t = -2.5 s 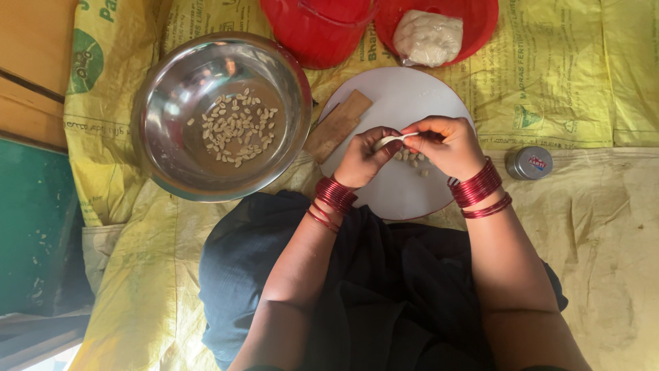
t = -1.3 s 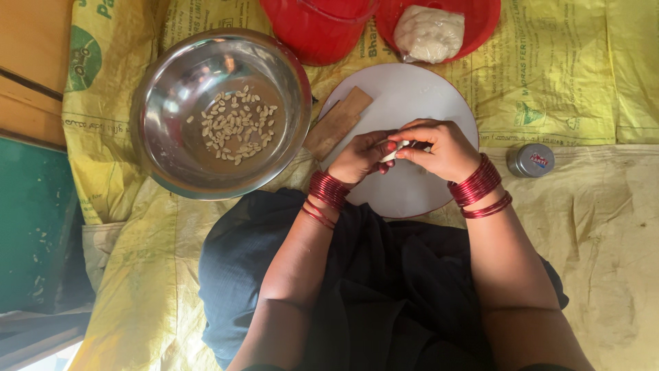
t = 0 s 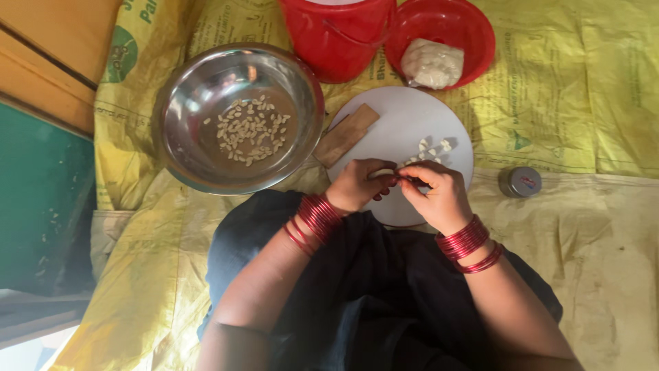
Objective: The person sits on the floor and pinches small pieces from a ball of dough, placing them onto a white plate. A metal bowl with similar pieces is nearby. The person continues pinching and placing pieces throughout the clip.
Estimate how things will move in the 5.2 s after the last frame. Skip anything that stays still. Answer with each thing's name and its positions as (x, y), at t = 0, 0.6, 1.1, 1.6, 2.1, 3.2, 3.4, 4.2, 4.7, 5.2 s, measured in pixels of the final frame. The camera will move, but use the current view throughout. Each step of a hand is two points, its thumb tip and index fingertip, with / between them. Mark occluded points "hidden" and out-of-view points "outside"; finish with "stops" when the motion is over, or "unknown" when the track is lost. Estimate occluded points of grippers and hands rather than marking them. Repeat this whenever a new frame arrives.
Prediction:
left hand: (394, 180)/(397, 172) (379, 171)/(380, 164) (379, 177)/(379, 166) (385, 177)/(391, 169) (389, 180)/(398, 174) (379, 186)/(394, 170) (371, 169)/(375, 155) (381, 170)/(384, 164) (385, 175)/(392, 168) (381, 169)/(388, 171)
right hand: (404, 180)/(403, 171) (459, 145)/(458, 143) (451, 149)/(455, 147) (392, 182)/(387, 167) (406, 177)/(404, 169) (409, 176)/(405, 174) (414, 176)/(410, 174) (408, 165)/(410, 159) (393, 175)/(392, 168) (390, 185)/(388, 168)

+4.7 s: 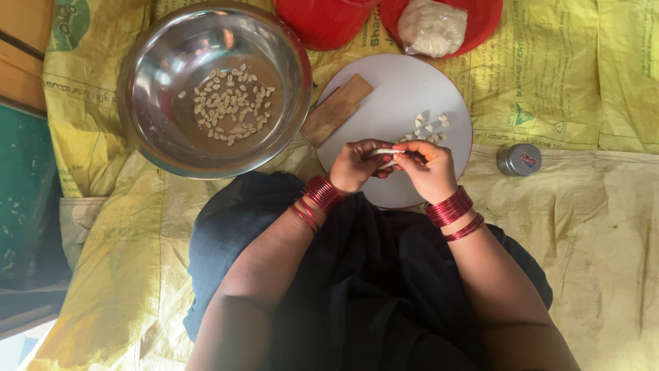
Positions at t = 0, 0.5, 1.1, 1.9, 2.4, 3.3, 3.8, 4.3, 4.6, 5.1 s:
strip of white dough: (386, 153) (388, 158) (393, 157) (337, 122) (356, 137) (380, 159) (395, 148) (383, 147) (391, 148) (348, 122)
small dough piece: hidden hidden hidden (412, 159) (456, 117) hidden hidden hidden hidden hidden
left hand: (388, 156)/(394, 148) (383, 150)/(390, 151) (384, 162)/(396, 150) (346, 123)/(343, 113) (365, 143)/(363, 133) (382, 152)/(391, 151) (392, 157)/(396, 138) (387, 153)/(387, 148) (379, 155)/(388, 139) (353, 127)/(353, 115)
right hand: (396, 156)/(395, 149) (392, 168)/(391, 148) (407, 156)/(406, 153) (428, 157)/(415, 159) (455, 115)/(453, 121) (390, 159)/(390, 148) (408, 147)/(406, 141) (395, 151)/(394, 141) (395, 152)/(393, 150) (420, 146)/(413, 139)

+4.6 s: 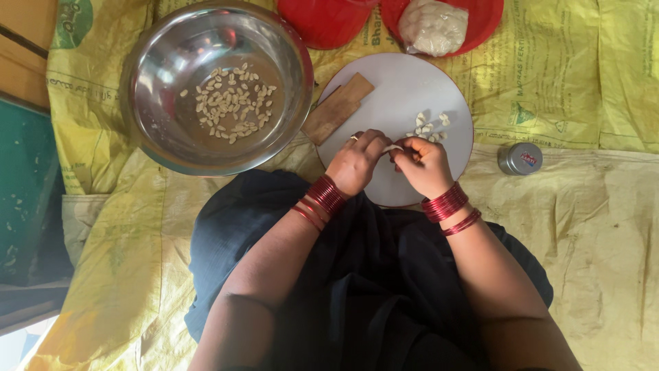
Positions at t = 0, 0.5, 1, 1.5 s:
strip of white dough: (391, 148) (349, 122) (363, 136) (376, 145)
small dough piece: hidden (414, 142) (453, 119) hidden
left hand: (380, 155)/(389, 140) (354, 128)/(354, 115) (369, 141)/(365, 134) (376, 149)/(382, 139)
right hand: (395, 153)/(393, 150) (421, 147)/(414, 139) (454, 116)/(461, 114) (456, 112)/(461, 117)

